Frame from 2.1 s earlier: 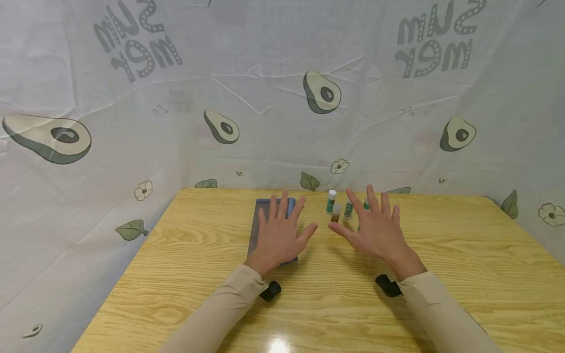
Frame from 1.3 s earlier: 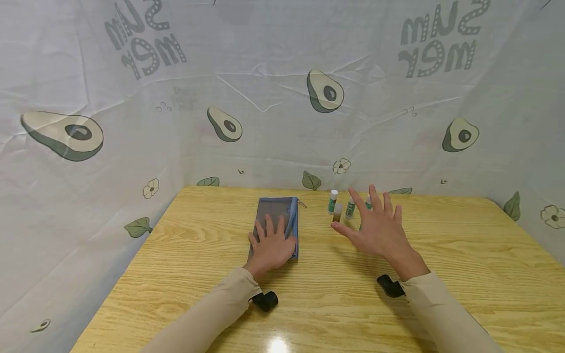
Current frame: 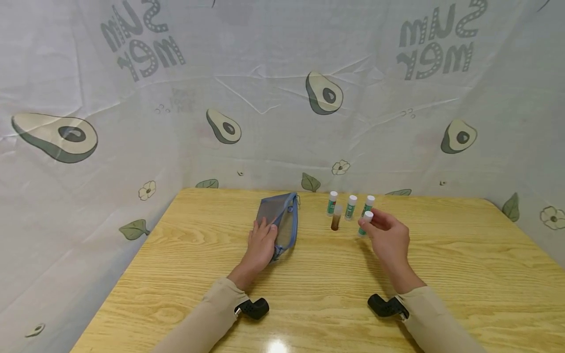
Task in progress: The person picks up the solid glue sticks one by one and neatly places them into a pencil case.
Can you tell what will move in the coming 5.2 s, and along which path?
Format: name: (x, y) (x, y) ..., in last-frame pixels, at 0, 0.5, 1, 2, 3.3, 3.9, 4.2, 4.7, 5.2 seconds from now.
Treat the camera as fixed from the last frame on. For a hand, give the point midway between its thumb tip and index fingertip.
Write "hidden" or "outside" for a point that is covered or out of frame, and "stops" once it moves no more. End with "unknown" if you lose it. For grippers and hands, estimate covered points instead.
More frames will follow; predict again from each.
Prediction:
green glue stick with white cap: (365, 224) (364, 223) (364, 223) (364, 214) (356, 192) (353, 184) (351, 181) (350, 177) (349, 176)
right hand: (371, 213) (370, 218) (369, 219) (369, 209) (364, 186) (360, 179) (358, 175) (356, 171) (355, 170)

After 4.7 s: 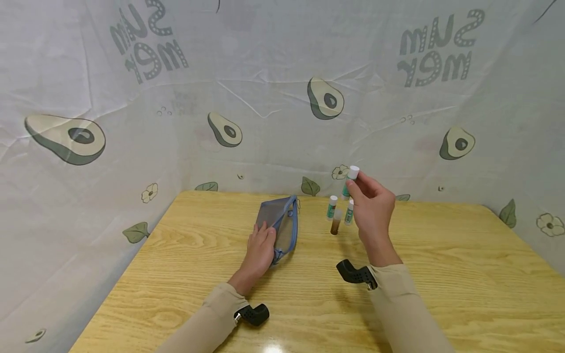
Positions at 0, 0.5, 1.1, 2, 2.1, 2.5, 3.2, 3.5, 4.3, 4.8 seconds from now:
green glue stick with white cap: (350, 181) (350, 180) (340, 182) (317, 184) (315, 185) (312, 188) (303, 198) (299, 205) (294, 220) (293, 222)
right hand: (357, 175) (356, 174) (346, 176) (324, 178) (323, 179) (318, 182) (308, 194) (305, 199) (301, 213) (300, 213)

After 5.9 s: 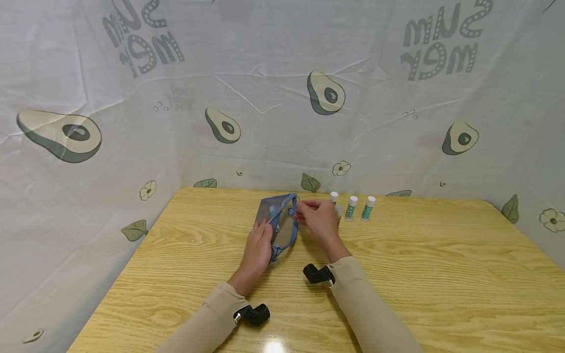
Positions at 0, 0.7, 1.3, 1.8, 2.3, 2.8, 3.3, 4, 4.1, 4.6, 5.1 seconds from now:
right hand: (304, 202) (307, 191) (310, 179) (311, 176) (327, 170) (358, 163) (364, 161) (356, 163) (355, 165) (351, 183) (350, 198)

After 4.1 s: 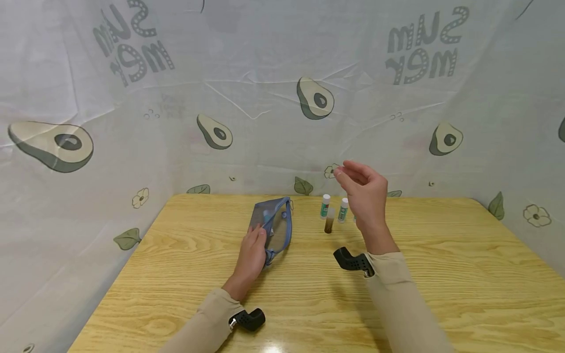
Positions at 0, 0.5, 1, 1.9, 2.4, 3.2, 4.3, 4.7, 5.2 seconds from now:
brown glue stick with translucent cap: (329, 221) (329, 221) (329, 221) (329, 221) (329, 220) (329, 217) (327, 200) (327, 197) (321, 196)
right hand: (345, 167) (342, 185) (341, 199) (336, 214) (334, 216) (334, 214) (333, 195) (334, 191) (329, 190)

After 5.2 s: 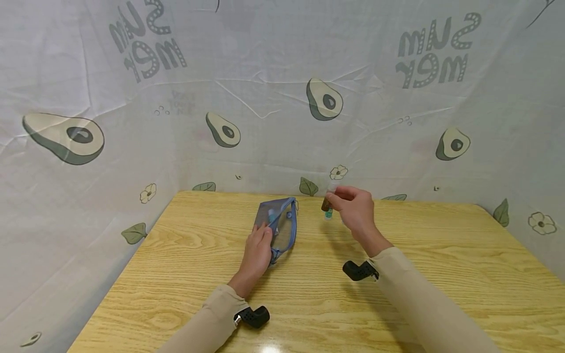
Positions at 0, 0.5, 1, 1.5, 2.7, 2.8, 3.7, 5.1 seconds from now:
brown glue stick with translucent cap: (328, 197) (322, 198) (311, 199) (301, 199) (294, 193) (294, 195) (293, 209) (279, 228)
right hand: (335, 191) (329, 192) (317, 195) (306, 194) (298, 190) (299, 191) (296, 206) (298, 211)

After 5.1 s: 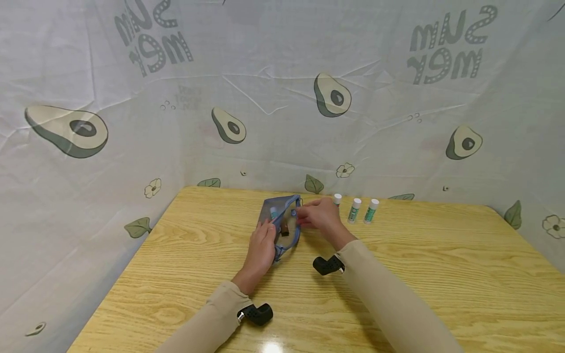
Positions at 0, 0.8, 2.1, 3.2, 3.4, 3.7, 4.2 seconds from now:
right hand: (303, 209) (319, 188) (347, 179) (383, 170) (388, 169) (395, 168) (400, 167)

